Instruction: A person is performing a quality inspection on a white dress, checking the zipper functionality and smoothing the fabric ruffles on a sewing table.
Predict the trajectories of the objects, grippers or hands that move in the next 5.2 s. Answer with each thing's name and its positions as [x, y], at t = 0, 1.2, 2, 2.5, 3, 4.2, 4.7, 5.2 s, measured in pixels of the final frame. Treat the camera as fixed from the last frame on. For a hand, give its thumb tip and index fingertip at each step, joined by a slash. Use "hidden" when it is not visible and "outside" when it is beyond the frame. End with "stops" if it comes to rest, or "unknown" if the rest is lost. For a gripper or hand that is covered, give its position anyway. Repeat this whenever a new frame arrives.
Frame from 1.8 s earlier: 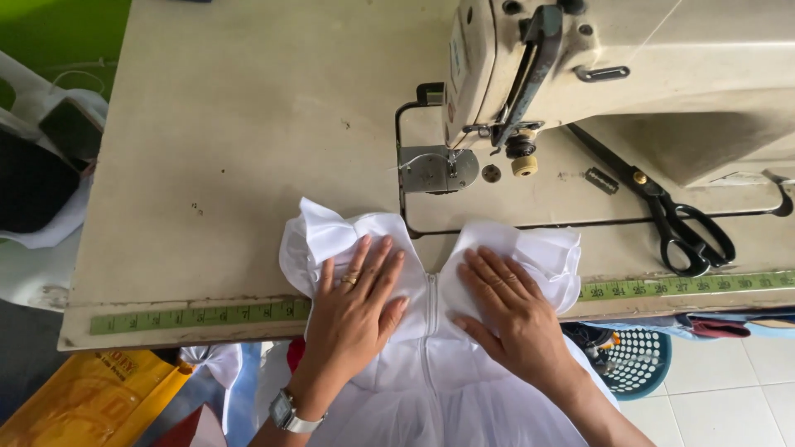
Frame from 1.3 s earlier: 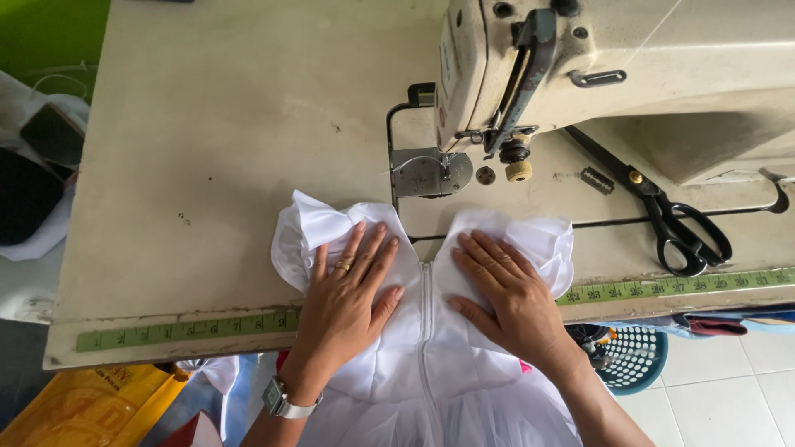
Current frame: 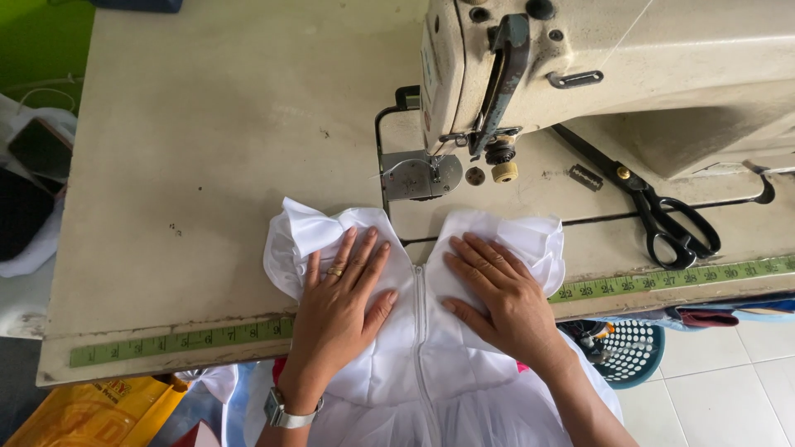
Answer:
white dress with ruffled sleeves and tulle skirt: [420, 340] [421, 338] [421, 345] [419, 344] [414, 354] [413, 366] [415, 353] [414, 355]
left hand: [394, 292]/[387, 245] [393, 292]/[390, 245] [392, 294]/[391, 254] [402, 245]/[387, 196] [376, 244]/[366, 204] [273, 205]/[269, 191] [320, 319]/[300, 311] [302, 324]/[290, 327]
right hand: [445, 301]/[445, 256] [443, 300]/[446, 256] [438, 295]/[433, 271] [423, 282]/[416, 281] [528, 260]/[566, 229] [432, 323]/[433, 267] [564, 298]/[558, 288] [516, 309]/[530, 312]

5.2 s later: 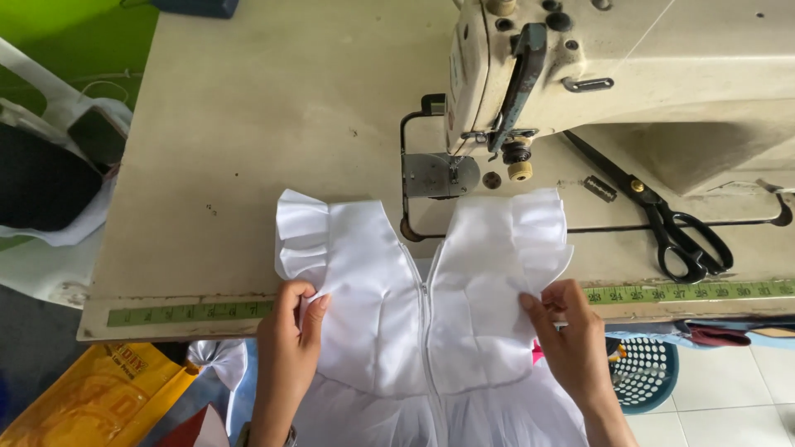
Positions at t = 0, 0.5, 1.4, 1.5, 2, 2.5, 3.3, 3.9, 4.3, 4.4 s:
white dress with ruffled sleeves and tulle skirt: [427, 338] [427, 333] [419, 314] [419, 314] [421, 332] [415, 336] [415, 322] [421, 337] [422, 334] [421, 330]
left hand: [324, 300]/[313, 303] [326, 303]/[327, 284] [388, 248]/[377, 207] [387, 246]/[376, 206] [387, 251]/[378, 212] [387, 255]/[375, 215] [385, 249]/[375, 209] [414, 275]/[376, 212] [401, 322]/[405, 294] [418, 342]/[416, 309]
right hand: [527, 302]/[541, 308] [523, 306]/[537, 300] [444, 249]/[452, 210] [442, 251]/[453, 210] [482, 226]/[482, 202] [487, 324]/[484, 321] [439, 265]/[464, 210] [430, 288]/[464, 213] [434, 277]/[466, 204] [433, 278]/[465, 205]

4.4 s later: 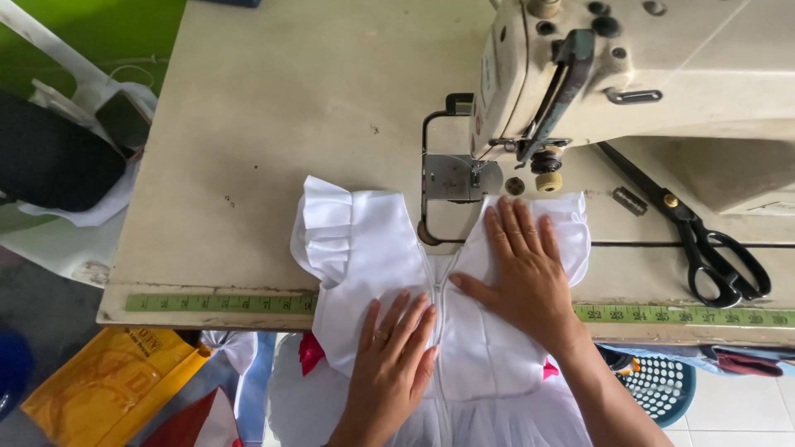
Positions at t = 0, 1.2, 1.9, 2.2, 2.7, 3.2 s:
left hand: [435, 345]/[435, 311] [424, 328]/[438, 301] [426, 429]/[453, 403] [414, 424]/[431, 422] [422, 323]/[440, 300] [421, 323]/[440, 304]

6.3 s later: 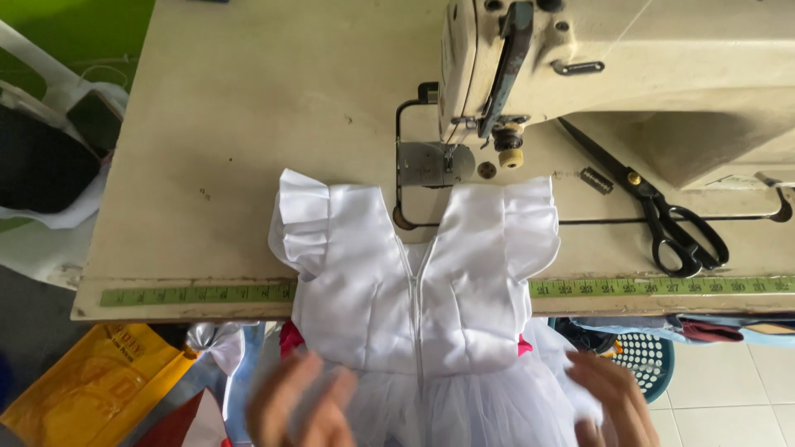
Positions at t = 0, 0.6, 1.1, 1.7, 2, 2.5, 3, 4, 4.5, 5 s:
white dress with ruffled sleeves and tulle skirt: [419, 325] [414, 337] [419, 322] [422, 316] [421, 316] [408, 316] [411, 313] [413, 305] stops
left hand: [323, 400]/[343, 370] [307, 344]/[280, 331] [322, 354]/[296, 333] [302, 348]/[266, 317] [304, 353]/[266, 324] [299, 358]/[247, 332] [392, 326]/[407, 302] [404, 305]/[415, 290] [422, 268]/[417, 270] [416, 272]/[416, 274]
right hand: [577, 418]/[566, 371] [515, 349]/[509, 329] [517, 339]/[511, 337] [526, 327]/[532, 327] [553, 330]/[555, 322] [437, 304]/[416, 286] [436, 299]/[425, 269] [465, 276]/[443, 258] [459, 280]/[442, 260] [457, 284]/[442, 262]

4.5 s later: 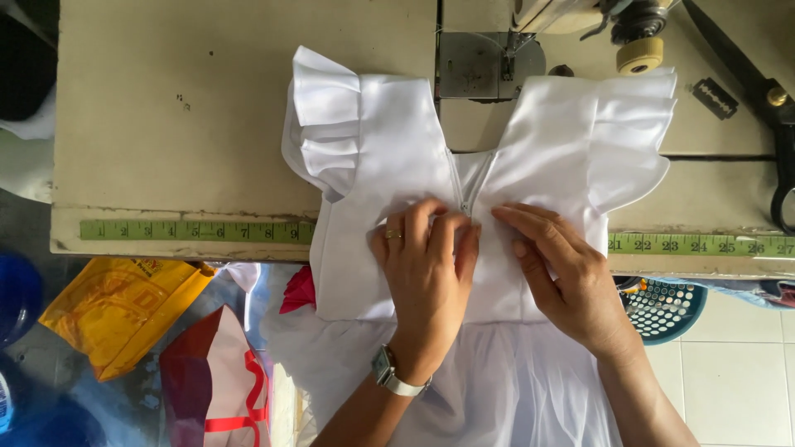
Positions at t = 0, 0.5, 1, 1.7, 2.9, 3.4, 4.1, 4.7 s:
white dress with ruffled sleeves and tulle skirt: [462, 273] [464, 278] [464, 277] [462, 285] [461, 314] [463, 314] [472, 313] [469, 311]
left hand: [471, 222]/[465, 227] [462, 227]/[462, 230] [435, 234]/[440, 238] [423, 250]/[427, 230] [288, 307]/[245, 277] [429, 421]/[428, 429] [413, 429]/[418, 430] [316, 276]/[309, 290]
right hand: [523, 243]/[500, 215] [518, 249]/[500, 217] [519, 249]/[503, 217] [591, 274]/[557, 251] [623, 319]/[634, 359] [627, 316]/[623, 341] [627, 308]/[615, 331] [620, 308]/[613, 308]

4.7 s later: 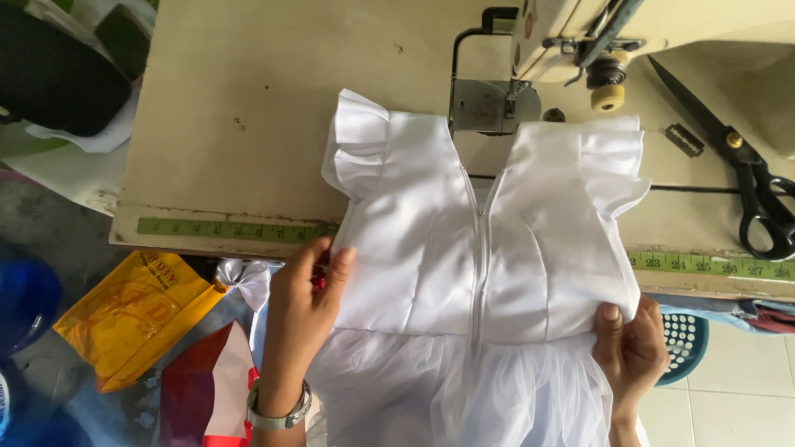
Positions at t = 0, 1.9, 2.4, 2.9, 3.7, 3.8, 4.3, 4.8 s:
white dress with ruffled sleeves and tulle skirt: [477, 296] [455, 363] [394, 319] [305, 257] [363, 158] [354, 164] [337, 141] [353, 139]
right hand: [610, 305]/[605, 309] outside unknown

